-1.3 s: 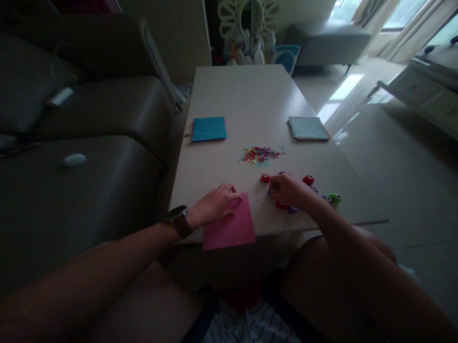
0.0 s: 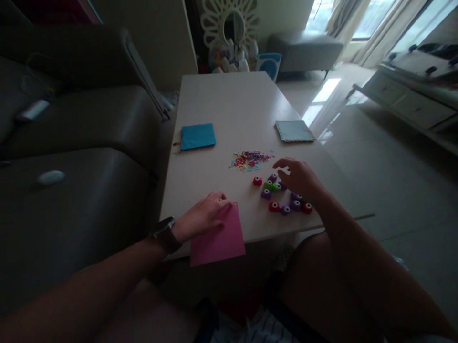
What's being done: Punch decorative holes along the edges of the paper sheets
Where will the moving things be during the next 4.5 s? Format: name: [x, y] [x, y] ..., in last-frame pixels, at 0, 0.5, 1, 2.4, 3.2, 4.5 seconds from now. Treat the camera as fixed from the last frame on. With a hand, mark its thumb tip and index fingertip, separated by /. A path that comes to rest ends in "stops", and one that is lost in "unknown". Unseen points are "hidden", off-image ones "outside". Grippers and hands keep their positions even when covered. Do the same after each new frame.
pink paper sheet: [217, 235] [221, 230] [221, 230] [222, 227] [222, 227] [221, 231]
green craft punch: [268, 186] [268, 186] [269, 185] [244, 199] [243, 203] [241, 207]
left hand: [223, 221]/[230, 212] [224, 216]/[235, 205] [224, 218]/[230, 201] [226, 203]/[234, 197] [227, 205]/[235, 197] [226, 221]/[236, 215]
right hand: [279, 172]/[271, 169] [281, 180]/[273, 180] [271, 184]/[268, 184] [246, 203]/[244, 200] [243, 207]/[241, 205] [241, 204]/[240, 207]

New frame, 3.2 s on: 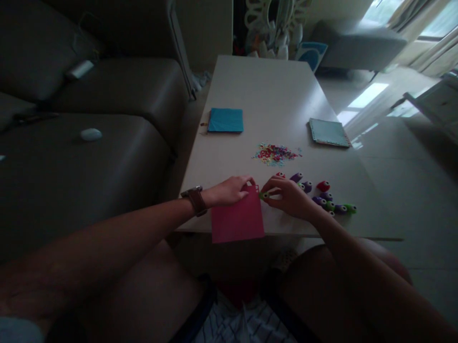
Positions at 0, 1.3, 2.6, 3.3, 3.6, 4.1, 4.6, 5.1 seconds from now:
green craft punch: [265, 195] [259, 199] [266, 198] [278, 194] stops
left hand: [247, 194]/[256, 188] [244, 209]/[254, 206] [244, 212]/[257, 195] [245, 206]/[257, 200] [242, 208]/[256, 201] [240, 208]/[253, 201] [237, 201]/[244, 190] [236, 203]/[245, 186]
right hand: [264, 199]/[262, 197] [260, 197]/[259, 199] [265, 194]/[265, 195] [274, 198]/[267, 196] [274, 195]/[262, 184] [305, 176]/[297, 172] [319, 177]/[313, 175] [293, 175]/[294, 175]

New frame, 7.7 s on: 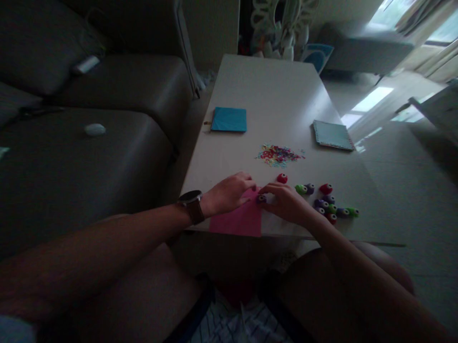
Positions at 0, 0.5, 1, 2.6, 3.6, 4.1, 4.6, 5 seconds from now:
purple craft punch: [262, 198] [262, 199] [261, 198] [265, 198] [283, 192] stops
left hand: [251, 197]/[255, 194] [244, 208]/[250, 208] [243, 206]/[255, 203] [244, 211]/[264, 195] [242, 208]/[248, 208] [243, 211]/[247, 209] [239, 210]/[248, 204] [233, 200]/[240, 183]
right hand: [261, 201]/[257, 198] [265, 197]/[264, 201] [264, 195]/[261, 198] [263, 195]/[263, 197] [276, 194]/[269, 192] [282, 184]/[272, 174] [296, 176]/[290, 170] [283, 181]/[275, 174]

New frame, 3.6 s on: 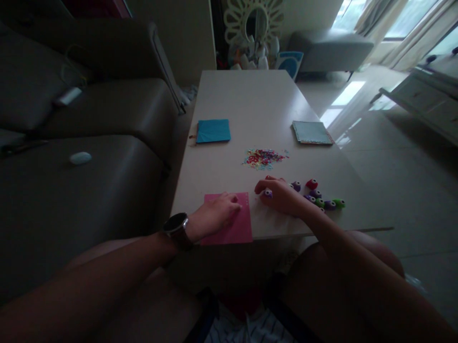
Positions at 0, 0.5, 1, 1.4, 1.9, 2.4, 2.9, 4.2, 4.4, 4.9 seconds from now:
pink paper sheet: [227, 219] [226, 219] [226, 220] [226, 219] [228, 208] [226, 208] [227, 209] [226, 215] stops
red craft punch: [269, 178] [269, 178] [269, 178] [269, 180] [259, 183] [252, 190] [252, 191] [250, 203] stops
left hand: [233, 215]/[239, 214] [234, 218]/[239, 216] [231, 217]/[239, 209] [225, 208]/[230, 190] [224, 193]/[225, 196] [223, 192]/[224, 193] [223, 193]/[226, 191] [234, 212]/[240, 212] [232, 214]/[242, 209] [232, 215]/[244, 207]
right hand: [265, 196]/[257, 195] [268, 186]/[258, 178] [281, 176]/[275, 171] [271, 183]/[262, 176] [260, 185]/[256, 184] [252, 192]/[249, 191] [252, 193]/[249, 193] [262, 193]/[257, 194] [251, 199]/[250, 202] [251, 199]/[247, 202]

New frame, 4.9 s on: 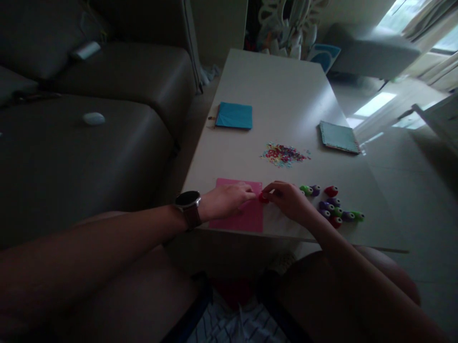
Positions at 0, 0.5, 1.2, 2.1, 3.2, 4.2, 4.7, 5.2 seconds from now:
purple craft punch: [300, 195] [300, 195] [300, 195] [300, 195] [300, 195] [300, 195] [302, 194] [281, 191]
red craft punch: [264, 197] [262, 196] [263, 196] [270, 193] [281, 193] [282, 178] stops
left hand: [244, 207]/[257, 202] [244, 208]/[261, 196] [243, 207]/[263, 196] [242, 209]/[259, 200] [247, 207]/[256, 206] [245, 208]/[255, 206] [243, 205]/[253, 202] [233, 192]/[236, 187]
right hand: [266, 195]/[262, 197] [262, 194]/[260, 196] [262, 194]/[263, 194] [274, 194]/[268, 194] [286, 183]/[282, 179] [306, 183]/[301, 183] [305, 194]/[302, 194] [286, 195]/[283, 191]

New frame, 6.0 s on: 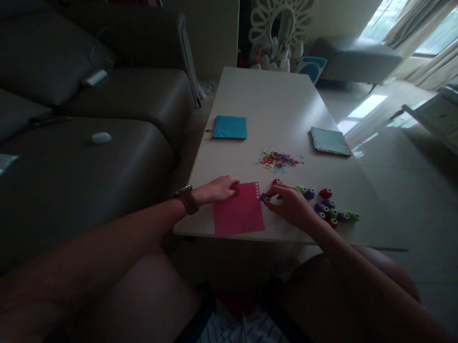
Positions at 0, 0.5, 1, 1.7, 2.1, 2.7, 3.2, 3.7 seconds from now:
purple craft punch: [266, 198] [262, 203] [263, 207] [262, 207] [261, 206] [269, 200] [282, 197] hidden
left hand: [237, 192]/[236, 194] [244, 212]/[249, 203] [240, 218]/[254, 215] [242, 219]/[261, 207] [242, 221]/[259, 211] [238, 219]/[252, 214] [239, 223]/[250, 214] [238, 223]/[249, 214]
right hand: [268, 202]/[265, 201] [261, 204]/[260, 204] [264, 206]/[261, 210] [260, 206]/[259, 207] [259, 207]/[263, 207] [271, 202]/[264, 200] [280, 196]/[273, 188] [276, 200]/[269, 203]

